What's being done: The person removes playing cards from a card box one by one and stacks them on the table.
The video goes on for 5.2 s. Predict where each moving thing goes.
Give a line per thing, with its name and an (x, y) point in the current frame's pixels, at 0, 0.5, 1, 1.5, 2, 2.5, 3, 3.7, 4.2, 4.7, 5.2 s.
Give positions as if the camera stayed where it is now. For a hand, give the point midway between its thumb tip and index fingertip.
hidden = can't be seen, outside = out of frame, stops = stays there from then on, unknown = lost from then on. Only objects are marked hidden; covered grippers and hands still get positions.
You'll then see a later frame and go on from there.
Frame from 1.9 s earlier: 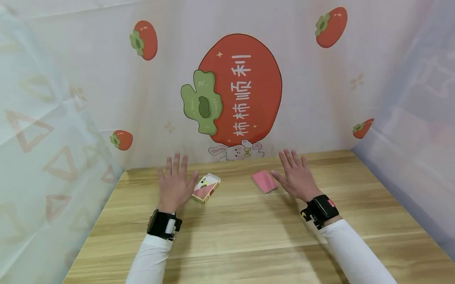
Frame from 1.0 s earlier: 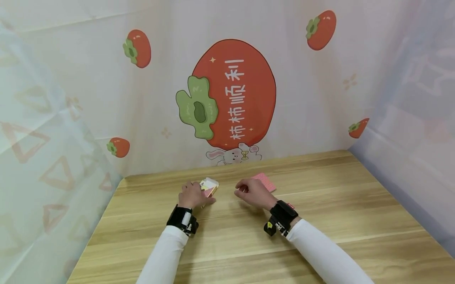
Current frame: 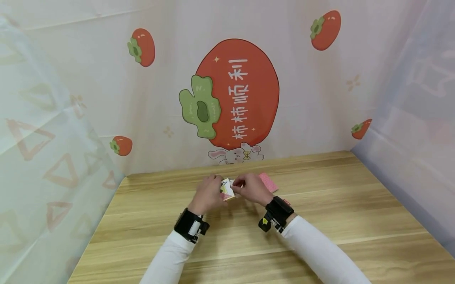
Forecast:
white and yellow card box: (225, 189) (228, 190) (226, 190) (224, 190) (225, 188) (224, 191) (224, 194) (222, 193) (219, 193) (213, 194) (211, 194)
pink-backed playing card: hidden hidden (236, 186) (236, 184) (239, 180) (240, 185) (239, 191) (237, 192) (235, 192) (251, 177) (258, 175)
left hand: (221, 194) (225, 194) (223, 195) (222, 195) (222, 193) (222, 196) (221, 199) (220, 196) (218, 197) (207, 198) (204, 198)
right hand: (229, 189) (232, 191) (236, 186) (236, 182) (241, 174) (237, 186) (236, 197) (232, 201) (236, 200) (250, 185) (256, 182)

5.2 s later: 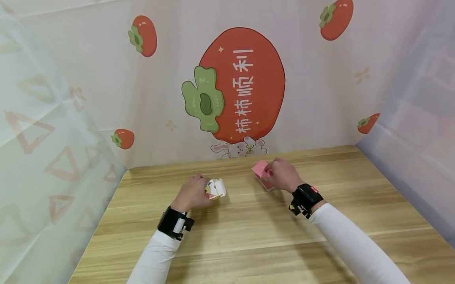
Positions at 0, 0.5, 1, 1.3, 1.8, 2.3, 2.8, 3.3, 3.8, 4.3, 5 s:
white and yellow card box: (214, 189) (215, 190) (216, 190) (216, 190) (215, 190) (215, 190) (216, 191) (218, 190) (226, 192) (226, 189) (229, 188)
pink-backed playing card: (262, 170) (263, 174) (263, 174) (263, 174) (262, 174) (262, 174) (263, 174) (264, 175) (270, 176) stops
left hand: (207, 193) (208, 193) (209, 194) (208, 194) (208, 193) (208, 194) (209, 194) (210, 194) (219, 195) (221, 194) (227, 190)
right hand: (260, 177) (262, 181) (263, 181) (263, 182) (263, 183) (262, 182) (263, 177) (262, 173) (235, 183) (229, 190) (234, 191)

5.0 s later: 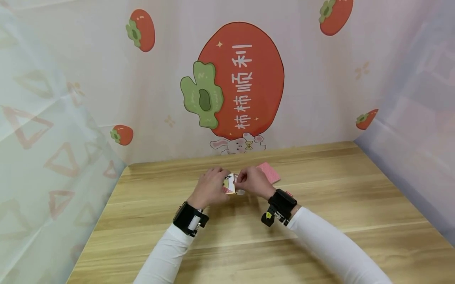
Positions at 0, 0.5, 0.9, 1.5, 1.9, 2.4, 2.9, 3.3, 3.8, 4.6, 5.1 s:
pink-backed playing card: hidden (237, 182) (237, 181) (239, 186) (239, 186) (248, 179) (261, 168) stops
left hand: (226, 186) (224, 186) (221, 186) (223, 188) (221, 190) (215, 189) stops
right hand: (233, 187) (235, 185) (238, 179) (231, 192) (236, 194) (248, 186) (260, 176) stops

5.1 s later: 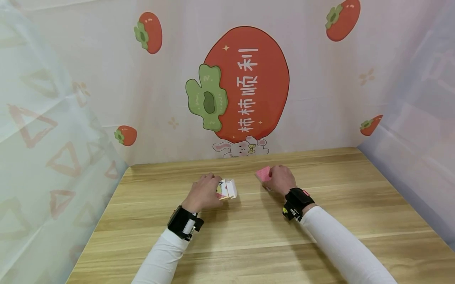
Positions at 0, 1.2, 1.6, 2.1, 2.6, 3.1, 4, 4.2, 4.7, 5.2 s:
white and yellow card box: (225, 189) (226, 190) (230, 188) (232, 188) (234, 190) (233, 190) (231, 189) (232, 189) (232, 191) (228, 191)
left hand: (217, 193) (220, 193) (226, 192) (229, 192) (231, 193) (230, 194) (228, 193) (229, 193) (229, 194) (225, 194)
right hand: (264, 182) (259, 174) (235, 186) (235, 191) (238, 192) (239, 193) (237, 193) (237, 196) (243, 199) (248, 198)

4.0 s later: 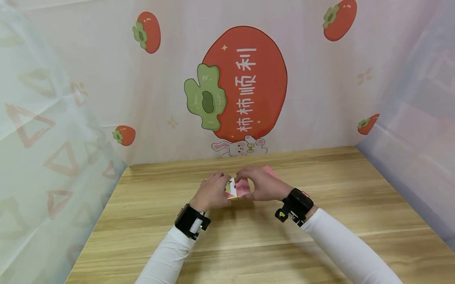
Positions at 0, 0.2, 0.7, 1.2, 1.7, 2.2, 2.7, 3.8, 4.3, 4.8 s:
pink-backed playing card: (242, 187) (244, 189) (245, 191) (244, 190) (259, 173) (265, 172) stops
left hand: (227, 192) (228, 192) (228, 193) (224, 194) (219, 195) stops
right hand: (236, 192) (236, 195) (242, 198) (247, 197) (259, 180) (265, 180) (263, 181) (263, 181) (263, 179) (264, 177)

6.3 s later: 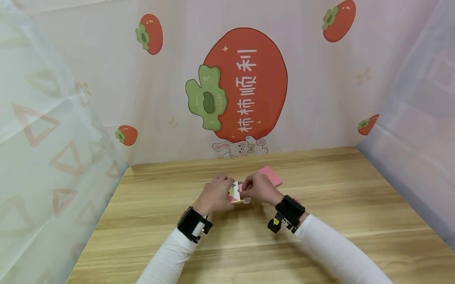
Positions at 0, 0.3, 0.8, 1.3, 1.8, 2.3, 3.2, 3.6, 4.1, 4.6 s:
white and yellow card box: (234, 192) (231, 192) (231, 191) (232, 192) (232, 193) (227, 191) stops
pink-backed playing card: (242, 188) (241, 190) (244, 188) (245, 192) (246, 194) (249, 190) (264, 171) stops
left hand: (230, 195) (228, 195) (228, 194) (228, 195) (229, 196) (220, 195) (216, 195) stops
right hand: (239, 195) (241, 193) (238, 191) (239, 199) (240, 201) (249, 197) (263, 179) stops

